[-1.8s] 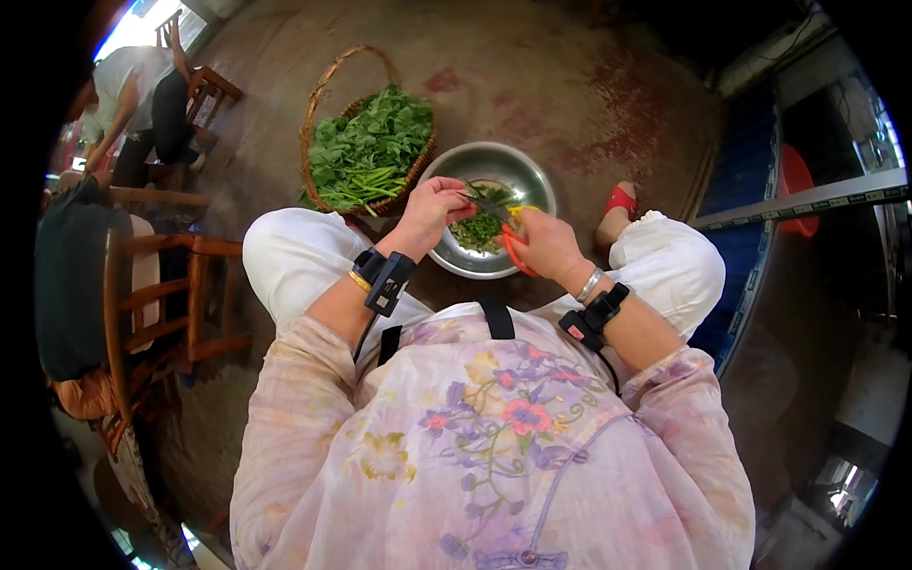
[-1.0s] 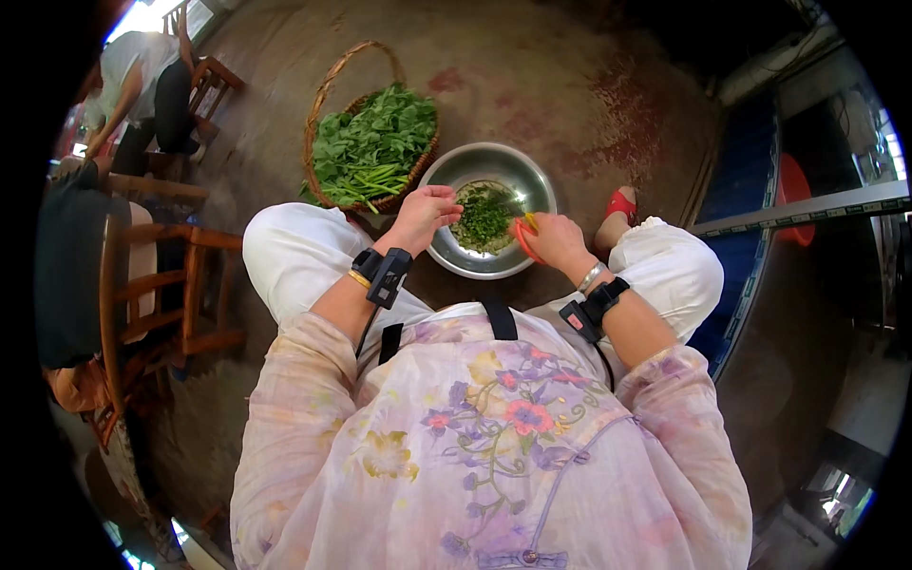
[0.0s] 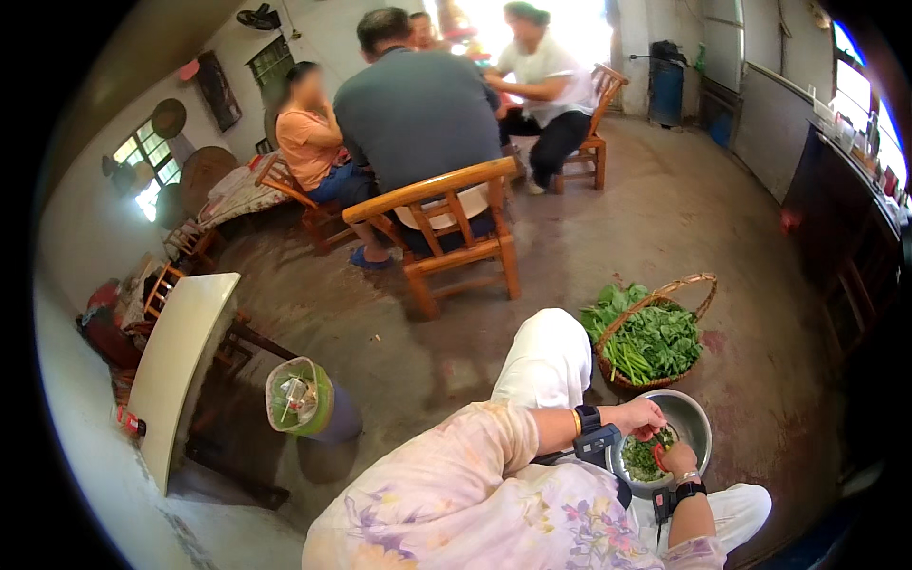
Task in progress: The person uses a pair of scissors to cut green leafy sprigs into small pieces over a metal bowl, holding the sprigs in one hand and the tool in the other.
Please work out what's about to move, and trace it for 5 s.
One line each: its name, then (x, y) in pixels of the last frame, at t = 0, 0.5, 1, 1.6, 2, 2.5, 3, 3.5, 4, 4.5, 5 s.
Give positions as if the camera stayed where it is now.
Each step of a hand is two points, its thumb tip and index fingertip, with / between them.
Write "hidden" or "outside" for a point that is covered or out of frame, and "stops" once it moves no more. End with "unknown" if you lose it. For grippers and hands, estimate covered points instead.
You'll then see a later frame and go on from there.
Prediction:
orange-handled scissors: (661, 450) (657, 457) (656, 460) (664, 460) (664, 457) (662, 459) (659, 474) (652, 468) stops
left hand: (666, 425)/(662, 426) (678, 325)/(673, 305) (652, 389)/(655, 387) (660, 403)/(664, 402) (670, 406)/(674, 404) (669, 409)/(674, 404) (618, 398)/(619, 397) (618, 370)/(623, 365) (622, 368)/(630, 363) (622, 356)/(626, 357) (635, 328)/(632, 327)
right hand: (657, 453)/(672, 457) (654, 455)/(670, 459) (655, 456)/(669, 462) (662, 459)/(679, 464) (662, 456)/(677, 461) (664, 455)/(675, 467) (659, 471)/(667, 485) (650, 471)/(660, 482) stops

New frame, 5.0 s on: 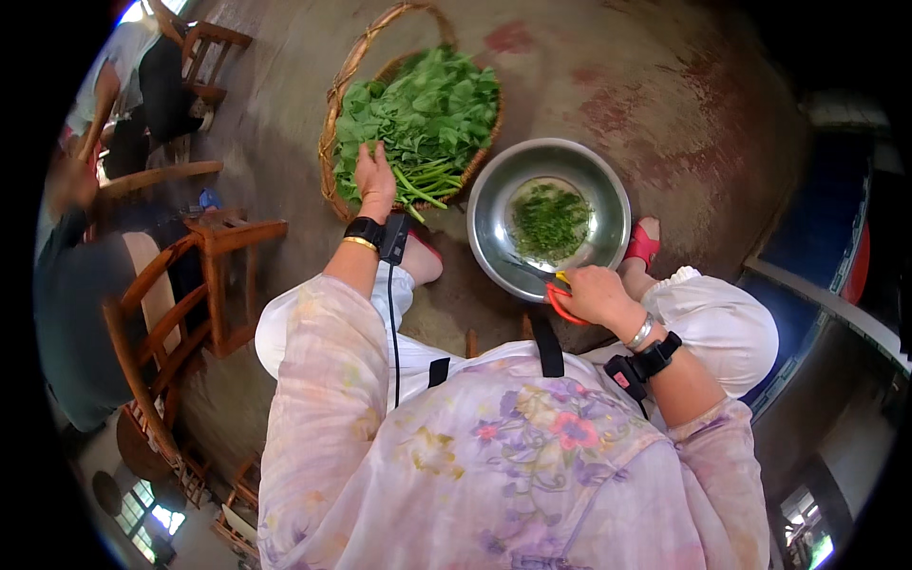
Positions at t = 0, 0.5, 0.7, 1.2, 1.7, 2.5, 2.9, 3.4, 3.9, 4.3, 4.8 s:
orange-handled scissors: (554, 284) (558, 282) (563, 276) (574, 247) (567, 259) (572, 265) (572, 266) (578, 270) (572, 276) stops
bunch of green leafy sprigs: (382, 165) (377, 138) (364, 148) (483, 283) (499, 263) (516, 264) (515, 269) (519, 264) (521, 270) stops
left hand: (382, 146)/(380, 145) (371, 131)/(378, 132) (364, 134)/(373, 136) (486, 243)/(504, 243) (512, 231)/(520, 232) (532, 240)/(541, 240) (535, 242)/(542, 244) (539, 237)/(543, 243) (543, 240)/(547, 246) stops
right hand: (556, 294)/(576, 290) (561, 291)/(578, 288) (565, 285)/(581, 282) (559, 259)/(583, 264) (556, 275)/(565, 271) (559, 280)/(582, 275) (560, 284)/(584, 284) (566, 281)/(577, 282) (561, 290)/(582, 296) (564, 292)/(584, 299) (559, 293)/(573, 292)

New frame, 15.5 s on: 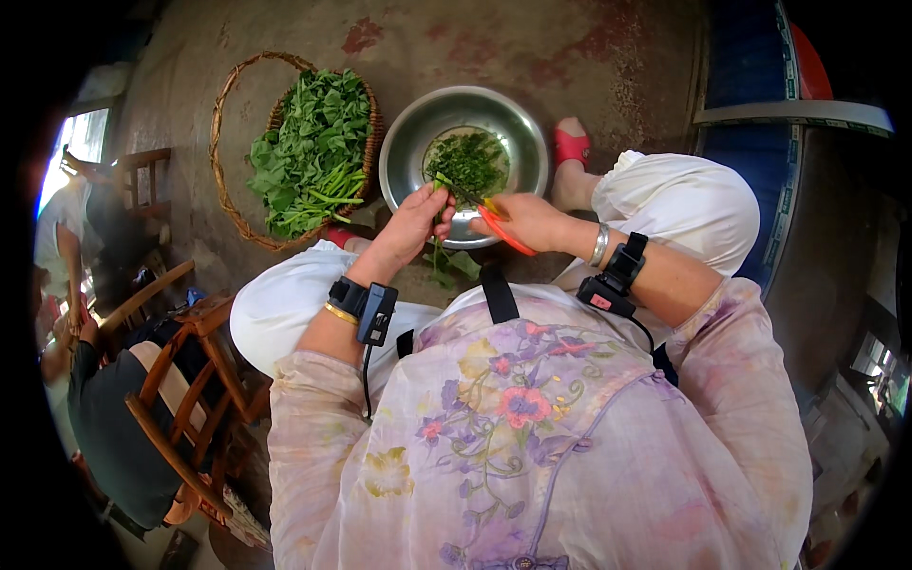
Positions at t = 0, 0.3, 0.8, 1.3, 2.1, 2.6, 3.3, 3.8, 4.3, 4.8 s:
orange-handled scissors: (484, 209) (485, 211) (490, 205) (487, 213) (491, 215) (492, 216) (504, 217) (500, 221) (496, 208) (486, 206)
bunch of green leafy sprigs: (436, 234) (435, 234) (435, 234) (436, 233) (438, 234) (432, 233) (399, 171) (409, 161) (422, 166) (428, 232)
left hand: (446, 191)/(450, 204) (446, 190)/(450, 203) (442, 190)/(448, 202) (446, 194)/(450, 204) (445, 192)/(453, 201) (445, 201)/(453, 207) (405, 172)/(404, 176) (415, 161)/(408, 162) (430, 165)/(429, 170) (435, 198)/(447, 204)
right hand: (475, 228)/(500, 222) (474, 227)/(500, 224) (480, 217)/(510, 222) (476, 228)/(503, 224) (480, 228)/(505, 226) (481, 231)/(517, 229) (503, 229)/(534, 222) (497, 234)/(528, 229) (492, 221)/(521, 217) (479, 227)/(506, 215)

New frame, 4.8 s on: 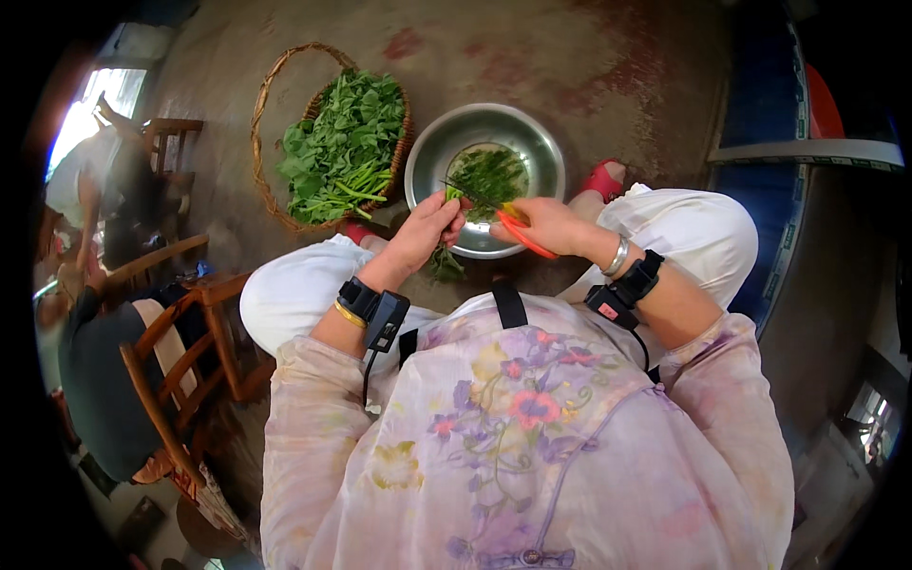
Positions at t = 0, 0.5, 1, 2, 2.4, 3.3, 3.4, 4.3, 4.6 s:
orange-handled scissors: (503, 215) (502, 230) (506, 235) (509, 229) (505, 226) (501, 227) (501, 226) (506, 232) (509, 233)
right hand: (494, 233)/(521, 226) (493, 252)/(514, 240) (498, 248)/(523, 244) (501, 242)/(526, 236) (494, 241)/(518, 236) (491, 244)/(522, 239) (490, 243)/(523, 240) (494, 243)/(529, 250) (499, 243)/(530, 248)

